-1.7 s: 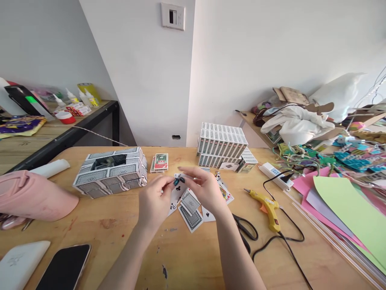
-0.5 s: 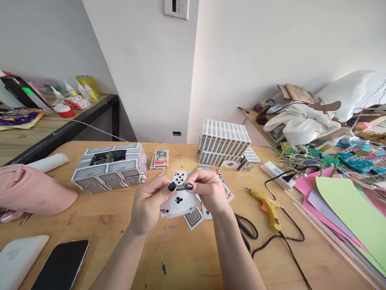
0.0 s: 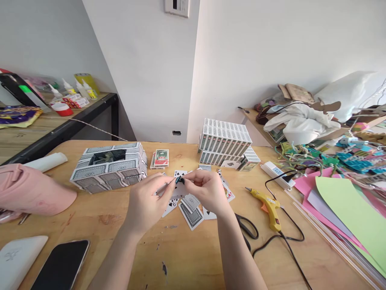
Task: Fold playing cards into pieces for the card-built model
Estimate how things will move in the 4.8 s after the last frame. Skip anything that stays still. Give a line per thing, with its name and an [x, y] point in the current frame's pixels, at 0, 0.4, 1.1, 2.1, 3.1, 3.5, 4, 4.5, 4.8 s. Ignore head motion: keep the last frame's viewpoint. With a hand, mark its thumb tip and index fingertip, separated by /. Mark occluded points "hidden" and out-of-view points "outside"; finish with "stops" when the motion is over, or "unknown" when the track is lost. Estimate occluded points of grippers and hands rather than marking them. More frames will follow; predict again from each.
ace of clubs playing card: [177, 186] [174, 189] [188, 188] [181, 176] [180, 180] stops
left hand: [173, 183]/[176, 186] [169, 183]/[174, 185] [176, 194]/[187, 187] [172, 173]/[170, 165] stops
right hand: [186, 183]/[180, 184] [187, 187]/[178, 185] [200, 177]/[194, 180] [192, 169]/[190, 172] [191, 170]/[188, 161] [190, 171]/[187, 162] [190, 172]/[186, 167] stops

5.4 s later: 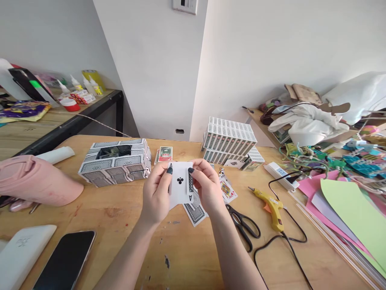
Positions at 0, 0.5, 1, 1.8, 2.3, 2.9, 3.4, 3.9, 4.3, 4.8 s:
ace of clubs playing card: [180, 181] [181, 182] [181, 185] [172, 180] [171, 183] [177, 183] [174, 185] [164, 179] [179, 172] [181, 174]
left hand: [171, 171]/[178, 171] [172, 173]/[177, 170] [171, 174]/[179, 173] [174, 166]/[176, 169] [172, 167]/[174, 170] [177, 171]/[177, 176] [172, 171]/[172, 178] [161, 163]/[162, 171] [175, 173]/[178, 170] [175, 178]/[182, 170]
right hand: [191, 171]/[189, 169] [192, 172]/[185, 172] [194, 175]/[186, 173] [178, 176]/[178, 178] [177, 179]/[175, 181] [181, 177]/[178, 181] [180, 183]/[174, 182] [172, 187]/[162, 175] [188, 173]/[181, 171] [202, 175]/[188, 169]

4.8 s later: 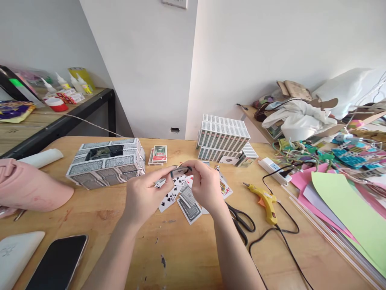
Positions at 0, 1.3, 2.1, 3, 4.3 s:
ace of clubs playing card: [174, 173] [174, 176] [176, 178] [177, 184] [172, 180]
left hand: [168, 177]/[175, 169] [163, 170]/[171, 165] [175, 179]/[181, 175] [176, 179]/[176, 172] [168, 171]/[167, 166]
right hand: [195, 173]/[181, 167] [182, 172]/[181, 171] [188, 172]/[180, 177] [185, 173]/[179, 173] [181, 174]/[174, 173]

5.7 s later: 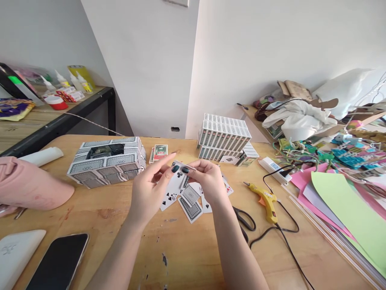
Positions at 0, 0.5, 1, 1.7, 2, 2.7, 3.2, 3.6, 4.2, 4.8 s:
ace of clubs playing card: [179, 176] [178, 176] [175, 177] [188, 178] [190, 180] [182, 166] [187, 173] [182, 172] [175, 173] [188, 175]
left hand: [174, 169]/[174, 158] [169, 175]/[177, 172] [169, 174]/[177, 173] [181, 181]/[185, 175] [180, 183]/[189, 174] [175, 170]/[175, 166] [177, 173]/[179, 170] [174, 174]/[181, 167] [165, 170]/[168, 163] [179, 178]/[186, 172]
right hand: [184, 169]/[187, 170] [186, 171]/[178, 171] [187, 177]/[177, 173] [203, 170]/[190, 170] [204, 170]/[193, 171] [191, 171]/[192, 166] [191, 167]/[191, 166] [190, 169]/[182, 170] [188, 178]/[176, 169] [202, 168]/[189, 170]

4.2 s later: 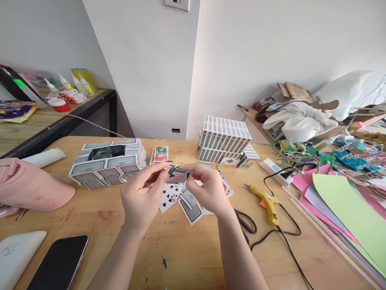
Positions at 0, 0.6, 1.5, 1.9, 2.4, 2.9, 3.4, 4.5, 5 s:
ace of clubs playing card: [176, 175] [188, 176] [190, 176] [191, 175] [191, 174] [192, 176] [182, 171] [172, 180] [173, 181]
left hand: [166, 172]/[169, 165] [179, 180]/[186, 173] [179, 183]/[183, 182] [179, 181]/[184, 179] [179, 180]/[183, 176] [182, 177]/[185, 169] [177, 169]/[173, 173] [168, 170]/[167, 171] [166, 171]/[167, 171]
right hand: [189, 179]/[177, 171] [203, 169]/[189, 172] [204, 169]/[191, 170] [204, 168]/[194, 169] [203, 168]/[194, 169] [202, 169]/[196, 168] [183, 181]/[180, 171] [184, 166]/[183, 176] [185, 163]/[183, 178]

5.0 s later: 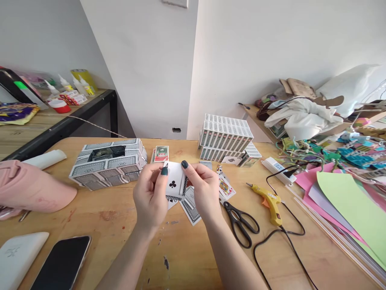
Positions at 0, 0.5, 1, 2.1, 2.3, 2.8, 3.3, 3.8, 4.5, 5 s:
left hand: [165, 171]/[167, 172] [157, 170]/[158, 164] [165, 172]/[163, 169] [167, 175]/[168, 172] [166, 177]/[168, 174] [161, 178]/[165, 177] [163, 168]/[170, 160] [174, 170]/[173, 174] [167, 169]/[171, 168] [169, 171]/[171, 166]
right hand: [185, 163]/[183, 178] [182, 167]/[180, 183] [184, 177]/[182, 184] [184, 175]/[180, 173] [184, 174]/[181, 174] [187, 169]/[177, 174] [175, 175]/[179, 179] [176, 179]/[181, 181] [175, 174]/[175, 179] [172, 175]/[167, 179]

